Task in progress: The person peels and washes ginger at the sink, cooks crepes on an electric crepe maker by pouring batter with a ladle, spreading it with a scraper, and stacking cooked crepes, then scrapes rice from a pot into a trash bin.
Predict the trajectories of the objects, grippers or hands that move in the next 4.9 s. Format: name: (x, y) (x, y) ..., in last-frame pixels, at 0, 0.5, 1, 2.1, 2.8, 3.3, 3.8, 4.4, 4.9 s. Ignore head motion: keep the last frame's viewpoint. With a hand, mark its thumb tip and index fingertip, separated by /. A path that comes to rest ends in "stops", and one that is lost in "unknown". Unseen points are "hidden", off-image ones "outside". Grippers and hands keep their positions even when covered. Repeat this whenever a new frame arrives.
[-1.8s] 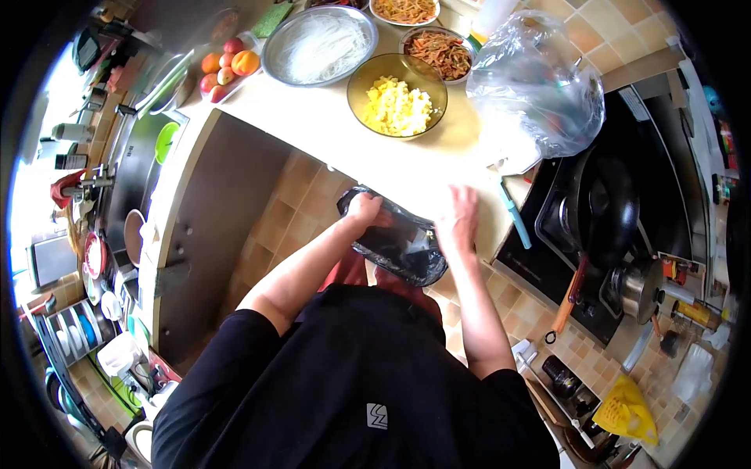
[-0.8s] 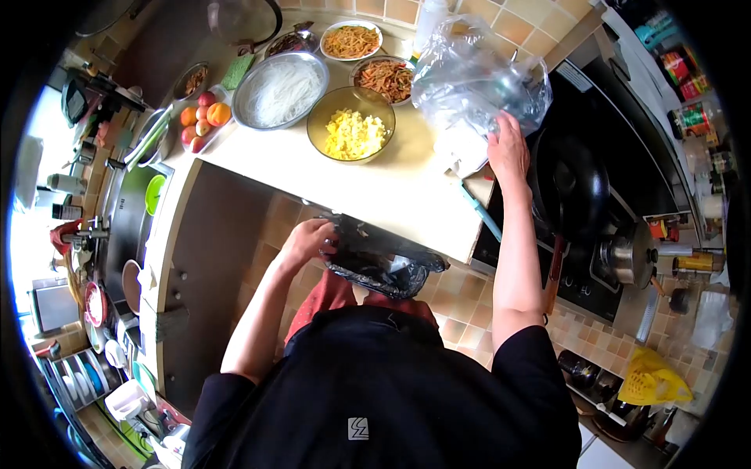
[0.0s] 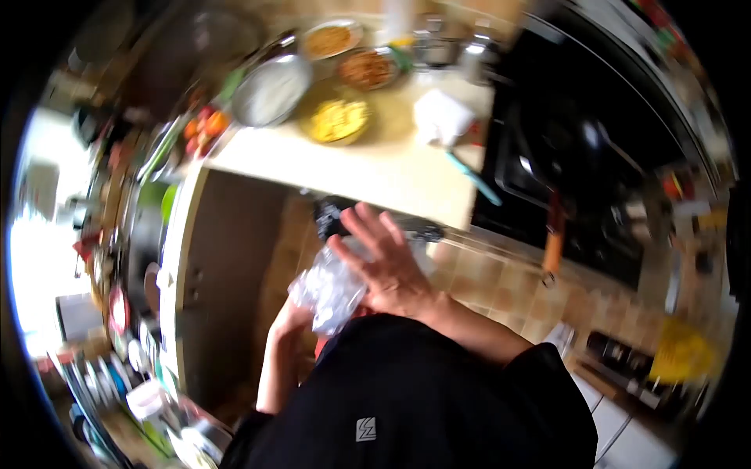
clear plastic bag: (332, 287) (455, 373) (526, 411) (702, 375) hidden hidden hidden hidden hidden
left hand: (331, 287)/(332, 272) (440, 379)/(446, 371) (533, 425)/(536, 406) (640, 366)/(644, 354) (602, 404)/(607, 398) unknown
right hand: (357, 283)/(335, 241) (478, 366)/(469, 358) (546, 414)/(553, 404) unknown

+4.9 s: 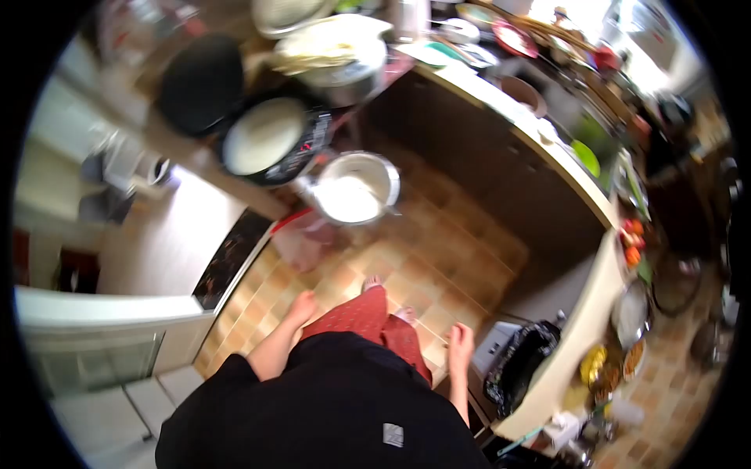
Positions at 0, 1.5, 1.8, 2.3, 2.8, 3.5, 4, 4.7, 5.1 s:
rice cooker inner pot: (522, 96) (522, 96) (522, 96) (515, 98) (528, 80) (555, 238) (535, 314) (529, 329) (546, 354)
white rice paddle: hidden (533, 95) (533, 95) (533, 95) (533, 95) (533, 95) (533, 95) (545, 341) (548, 354)
black trash bag: (520, 366) (520, 366) (520, 366) (520, 366) (520, 366) (518, 370) (522, 383) stops
left hand: (314, 302)/(314, 295) (484, 114)/(480, 113) (510, 85)/(499, 81) (495, 99)/(496, 107) (502, 77)/(504, 81) (530, 224)/(527, 227) (510, 296)/(511, 292) (502, 310)/(511, 299) (529, 335)/(539, 323)
right hand: (456, 329)/(457, 325) (583, 153)/(583, 153) (590, 159)/(588, 159) (578, 202)/(578, 203) (565, 268)/(564, 271) (559, 396)/(561, 395) (528, 359)/(527, 364) (534, 369)/(540, 364) (562, 390)/(566, 387)

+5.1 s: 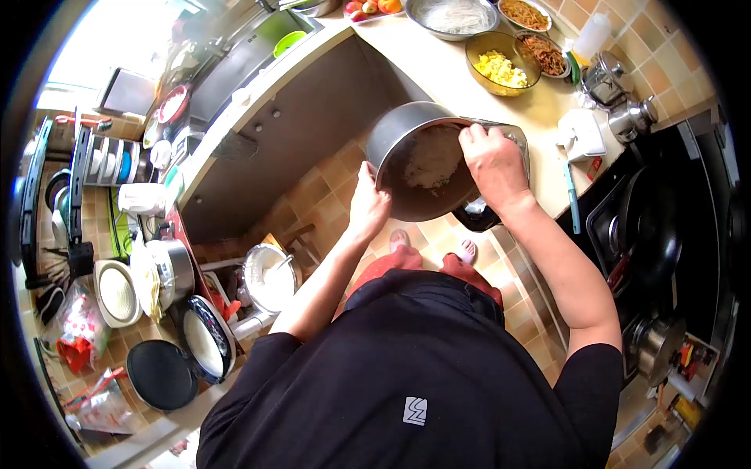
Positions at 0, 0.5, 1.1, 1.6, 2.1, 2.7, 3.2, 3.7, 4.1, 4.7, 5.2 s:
rice cooker inner pot: (422, 161) (434, 153) (437, 156) (443, 160) (450, 155) (453, 156) (454, 157) (454, 156) (454, 156) (451, 153) (441, 154)
white rice paddle: (425, 157) (457, 150) (429, 187) (459, 188) (488, 189) (480, 187) (475, 186) (470, 173) (467, 177) (485, 205) (466, 163)
left hand: (383, 185)/(375, 168) (395, 185)/(386, 166) (407, 194)/(392, 180) (407, 192)/(382, 164) (418, 184)/(393, 155) (415, 182)/(395, 152) (417, 183)/(397, 152) (418, 183)/(397, 153) (416, 184)/(396, 153) (416, 182)/(393, 153) (406, 182)/(382, 161)
right hand: (476, 150)/(473, 142) (483, 164)/(478, 160) (435, 213)/(435, 209) (447, 208)/(448, 198) (495, 212)/(497, 205) (457, 183)/(467, 171) (485, 208)/(488, 205) (476, 181)/(479, 177) (475, 190)/(479, 183) (495, 222)/(495, 220) (477, 178)/(473, 179)

